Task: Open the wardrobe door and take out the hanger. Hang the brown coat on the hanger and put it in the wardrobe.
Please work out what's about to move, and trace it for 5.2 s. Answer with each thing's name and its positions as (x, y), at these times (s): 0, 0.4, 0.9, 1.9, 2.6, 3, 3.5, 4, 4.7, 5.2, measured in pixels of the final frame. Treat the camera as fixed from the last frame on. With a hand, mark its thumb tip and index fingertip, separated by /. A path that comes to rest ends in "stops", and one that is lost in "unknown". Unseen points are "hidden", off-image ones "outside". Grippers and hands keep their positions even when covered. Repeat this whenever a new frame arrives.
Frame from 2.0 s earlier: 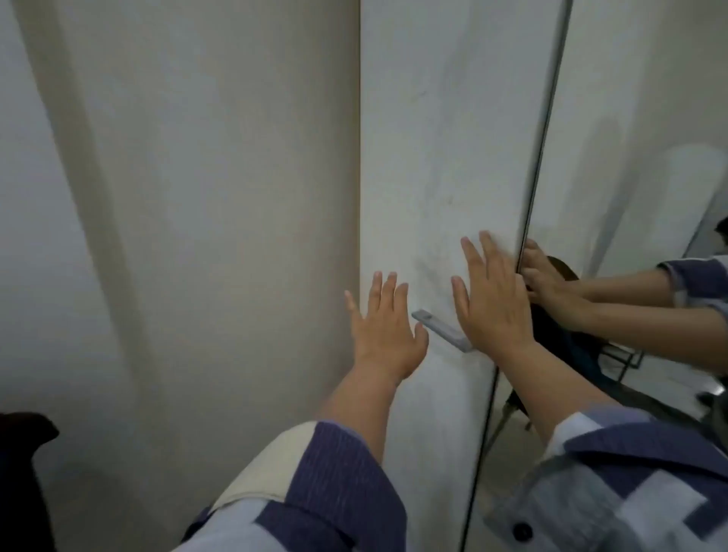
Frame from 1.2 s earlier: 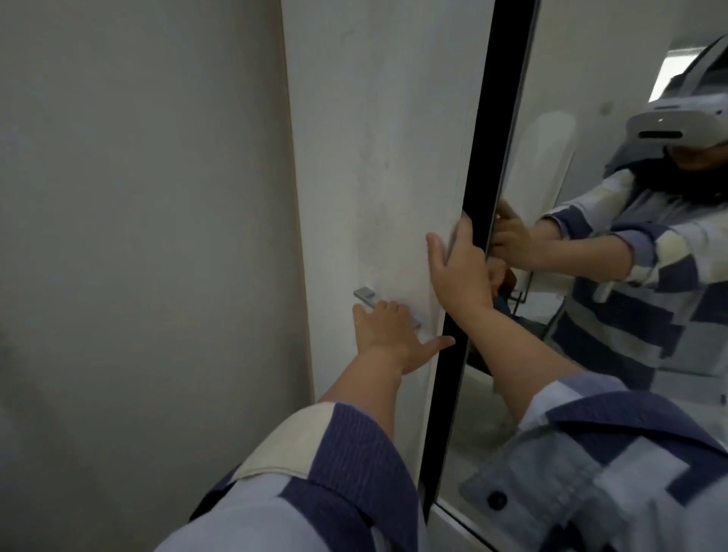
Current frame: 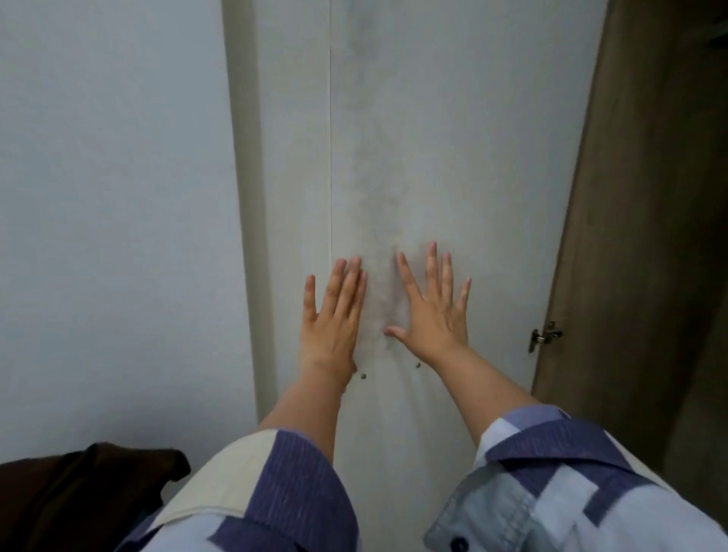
white wardrobe door: (449, 233) (446, 226) (444, 222) (550, 101) stops
blue plastic hanger: outside outside outside outside outside (708, 80) (708, 147) (696, 326) outside outside
left hand: (354, 351)/(354, 264) (352, 301)/(353, 232) (369, 296)/(355, 234) outside outside outside (682, 188)/(680, 191) (636, 355)/(630, 349) outside unknown
right hand: (383, 324)/(407, 250) (389, 297)/(400, 239) (400, 297)/(401, 243) outside outside outside outside (644, 310)/(649, 324) outside outside

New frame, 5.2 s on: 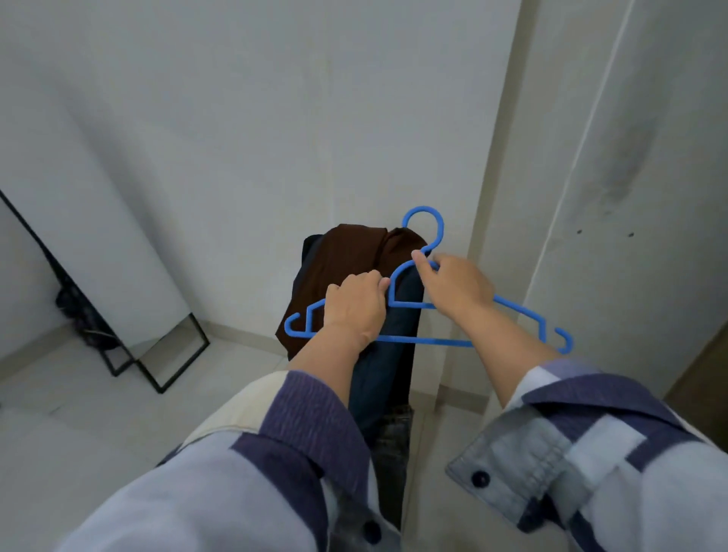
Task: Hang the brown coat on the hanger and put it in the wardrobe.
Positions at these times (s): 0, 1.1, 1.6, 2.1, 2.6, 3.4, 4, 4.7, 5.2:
blue plastic hanger: (423, 298) (405, 252) (392, 251) (398, 250) (393, 250) (404, 231) (439, 221) (649, 207) outside
brown coat: (336, 267) (380, 263) (369, 274) (369, 272) (380, 280) (365, 294) (341, 306) (517, 359) (590, 397)
left hand: (384, 272)/(378, 294) (369, 217)/(365, 216) (344, 208)/(339, 215) (339, 227)/(327, 236) (353, 218)/(332, 237) (322, 206)/(318, 209) (338, 178)/(345, 187) (508, 190)/(494, 175) (707, 183)/(609, 223)
right hand: (418, 249)/(438, 282) (404, 224)/(418, 243) (392, 217)/(408, 241) (398, 211)/(414, 237) (393, 219)/(406, 239) (405, 194)/(419, 218) (456, 171)/(463, 213) (638, 203)/(613, 238) outside/(695, 201)

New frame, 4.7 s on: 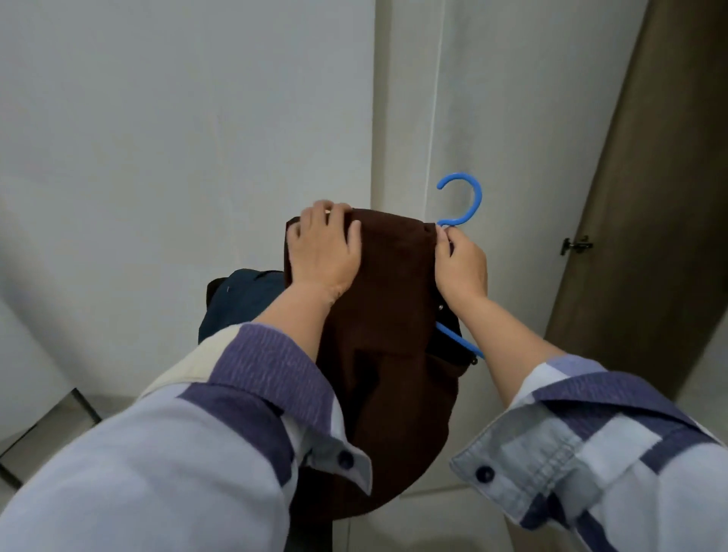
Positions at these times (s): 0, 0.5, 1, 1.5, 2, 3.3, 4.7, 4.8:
blue plastic hanger: (448, 228) (499, 217) (498, 198) (458, 196) (420, 185) (418, 186) (649, 125) (650, 115)
brown coat: (387, 353) (453, 371) (466, 351) (445, 334) (431, 322) (376, 300) (593, 241) (596, 235)
left hand: (356, 222)/(349, 212) (466, 210)/(425, 240) (464, 173)/(421, 191) (416, 178)/(384, 205) (385, 182)/(367, 203) (408, 162)/(410, 178) (681, 141)/(672, 170) (703, 142)/(685, 162)
right hand: (440, 225)/(432, 251) (482, 212)/(470, 221) (510, 298)/(540, 303) (522, 293)/(514, 283) (544, 226)/(541, 233) (518, 173)/(525, 160) (703, 139)/(692, 143) (695, 127)/(685, 134)

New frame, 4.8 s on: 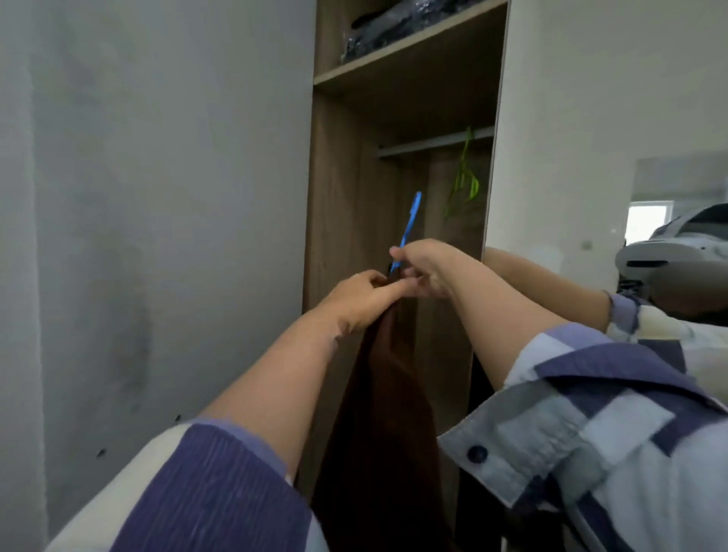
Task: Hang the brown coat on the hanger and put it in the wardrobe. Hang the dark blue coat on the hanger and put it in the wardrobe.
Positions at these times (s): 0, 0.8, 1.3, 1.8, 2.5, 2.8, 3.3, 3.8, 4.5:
blue plastic hanger: (399, 256) (365, 173) (381, 160) (375, 176) (408, 184) (408, 184) hidden hidden hidden
green plastic hanger: (465, 182) (418, 179) (415, 179) (409, 176) (374, 348) (302, 444) hidden hidden outside
brown coat: (381, 432) (373, 253) (393, 231) (382, 266) (388, 289) stops
left hand: (416, 275)/(397, 289) (377, 192)/(377, 185) (397, 185)/(398, 179) (386, 197)/(390, 183) (369, 341)/(366, 337) (282, 398)/(276, 403) outside unknown
right hand: (395, 256)/(393, 264) (440, 181)/(444, 180) (436, 184)/(434, 183) (424, 184)/(431, 181) (392, 344)/(384, 348) (361, 424)/(350, 433) outside unknown

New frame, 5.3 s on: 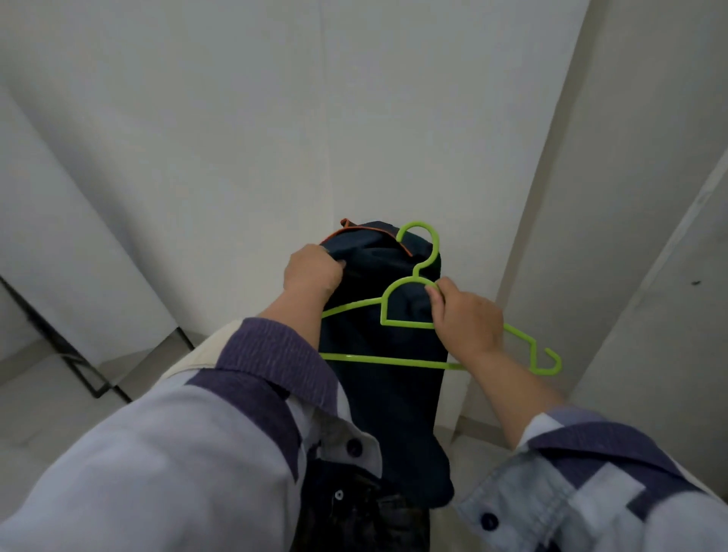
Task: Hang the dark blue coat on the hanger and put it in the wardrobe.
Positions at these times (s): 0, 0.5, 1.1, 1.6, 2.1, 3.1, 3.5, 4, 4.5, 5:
green plastic hanger: (412, 319) (398, 325) (385, 302) (389, 294) (441, 340) hidden hidden hidden hidden hidden
dark blue coat with orange trim: (387, 341) (381, 371) (394, 338) (370, 349) (357, 398) outside outside outside outside outside
left hand: (343, 260)/(326, 259) (360, 283)/(351, 279) (346, 250)/(328, 251) (321, 222)/(320, 228) (348, 277)/(332, 239) outside unknown
right hand: (431, 284)/(441, 296) (417, 292)/(429, 306) (399, 275)/(410, 287) (407, 262)/(420, 279) (475, 303)/(492, 322) unknown

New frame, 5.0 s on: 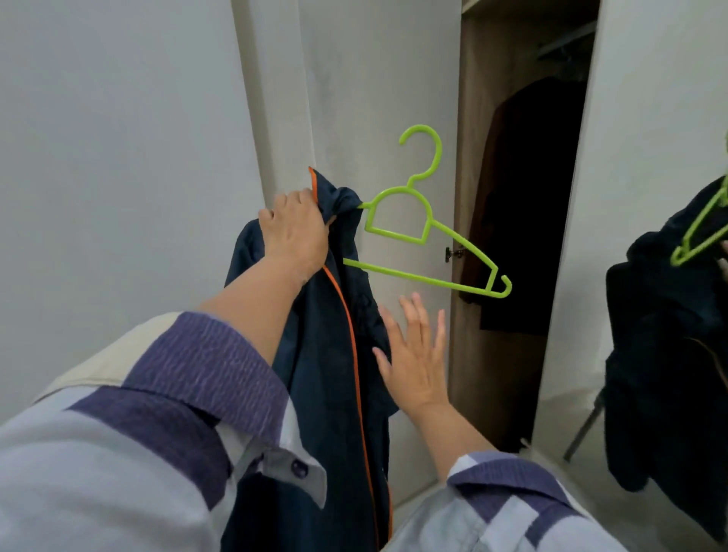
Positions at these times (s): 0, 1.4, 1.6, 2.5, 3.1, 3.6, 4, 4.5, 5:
green plastic hanger: (398, 231) (344, 246) (364, 223) (384, 252) (400, 241) (469, 214) (497, 192) (524, 169) (554, 131)
dark blue coat with orange trim: (324, 370) (373, 392) (376, 379) (358, 375) (368, 369) (447, 345) (488, 307) (543, 266) (549, 222)
left hand: (327, 210)/(305, 198) (227, 254)/(231, 233) (257, 235)/(257, 220) (294, 224)/(285, 218) (337, 226)/(325, 237) (395, 202)/(388, 210) (432, 185)/(425, 191) (501, 174)/(502, 173) (541, 160)/(543, 136)
right hand: (377, 350)/(386, 307) (454, 247)/(462, 238) (448, 207)/(448, 187) (402, 224)/(400, 206) (410, 199)/(424, 188) (513, 209)/(546, 190) (545, 180)/(566, 175) (524, 156)/(536, 166) (538, 120)/(556, 123)

